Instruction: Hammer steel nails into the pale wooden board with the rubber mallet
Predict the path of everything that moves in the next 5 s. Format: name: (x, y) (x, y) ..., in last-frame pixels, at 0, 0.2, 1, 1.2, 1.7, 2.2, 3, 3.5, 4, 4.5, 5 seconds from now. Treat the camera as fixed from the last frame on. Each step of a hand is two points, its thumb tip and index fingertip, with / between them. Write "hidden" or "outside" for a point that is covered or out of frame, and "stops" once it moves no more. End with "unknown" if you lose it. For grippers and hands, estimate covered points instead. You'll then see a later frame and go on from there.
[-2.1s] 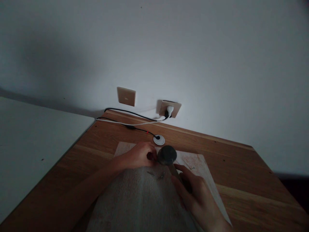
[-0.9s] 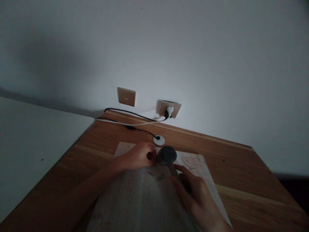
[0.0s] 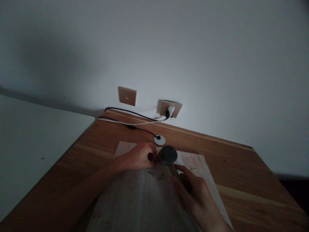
rubber mallet: (172, 168) (172, 167) (172, 167) (171, 167) (188, 167) (188, 170) (183, 170) (183, 170) (181, 171) (165, 166) (165, 167)
steel nail: (151, 173) (151, 173) (151, 173) (151, 173) (151, 173) (150, 168) (147, 159) (148, 159) (149, 159) (149, 159) hidden
left hand: (153, 162)/(155, 165) (152, 163)/(154, 166) (152, 162)/(154, 165) (152, 162)/(154, 164) (150, 162)/(151, 162) (152, 176)/(148, 182) (147, 160)/(150, 162) (148, 159)/(150, 161) (148, 159)/(150, 161) (145, 161)/(150, 161) (148, 161)/(149, 161)
right hand: (172, 176)/(168, 172) (172, 176)/(168, 173) (172, 175)/(168, 172) (171, 176)/(168, 172) (188, 175)/(184, 169) (188, 180)/(183, 172) (183, 179)/(178, 172) (184, 179)/(177, 172) (181, 180)/(174, 174) (165, 174)/(161, 170) (165, 174)/(161, 170)

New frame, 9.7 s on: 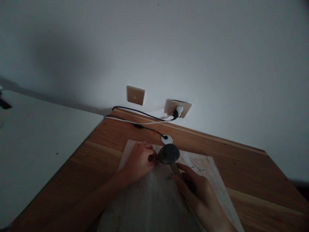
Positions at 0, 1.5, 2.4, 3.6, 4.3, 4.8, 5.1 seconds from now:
rubber mallet: (173, 166) (173, 167) (187, 163) (187, 162) (187, 162) (186, 163) (185, 164)
steel nail: hidden hidden hidden (146, 153) (149, 157) (152, 158) (152, 158)
left hand: (155, 161)/(157, 162) (153, 160)/(157, 163) (161, 169)/(161, 169) (145, 153)/(149, 154) (146, 156)/(149, 160) (149, 157)/(150, 163) (148, 158)/(151, 164)
right hand: (173, 175)/(169, 170) (173, 175)/(168, 172) (186, 170)/(179, 166) (189, 169)/(180, 163) (188, 170)/(180, 164) (188, 170)/(179, 165) (186, 171)/(178, 166)

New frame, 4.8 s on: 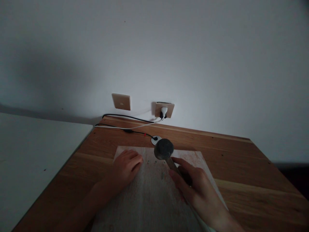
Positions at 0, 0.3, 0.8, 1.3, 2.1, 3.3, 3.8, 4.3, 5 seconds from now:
rubber mallet: (170, 162) (169, 163) (168, 164) (162, 166) (152, 168) (154, 165) (152, 167) (152, 167) (154, 165)
left hand: (138, 162)/(140, 167) (138, 162)/(141, 167) (140, 162)/(141, 165) (140, 162)/(143, 153) stops
right hand: (170, 169)/(165, 165) (168, 170)/(164, 167) (168, 172)/(163, 167) (160, 173)/(157, 169) (150, 174)/(150, 171) (152, 173)/(151, 169) (150, 176)/(149, 172) (151, 176)/(148, 171) (152, 173)/(150, 168)

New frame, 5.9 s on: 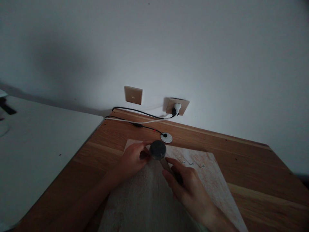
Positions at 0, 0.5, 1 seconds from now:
left hand: (148, 156)/(154, 149) (147, 157)/(152, 152) (149, 157)/(153, 138)

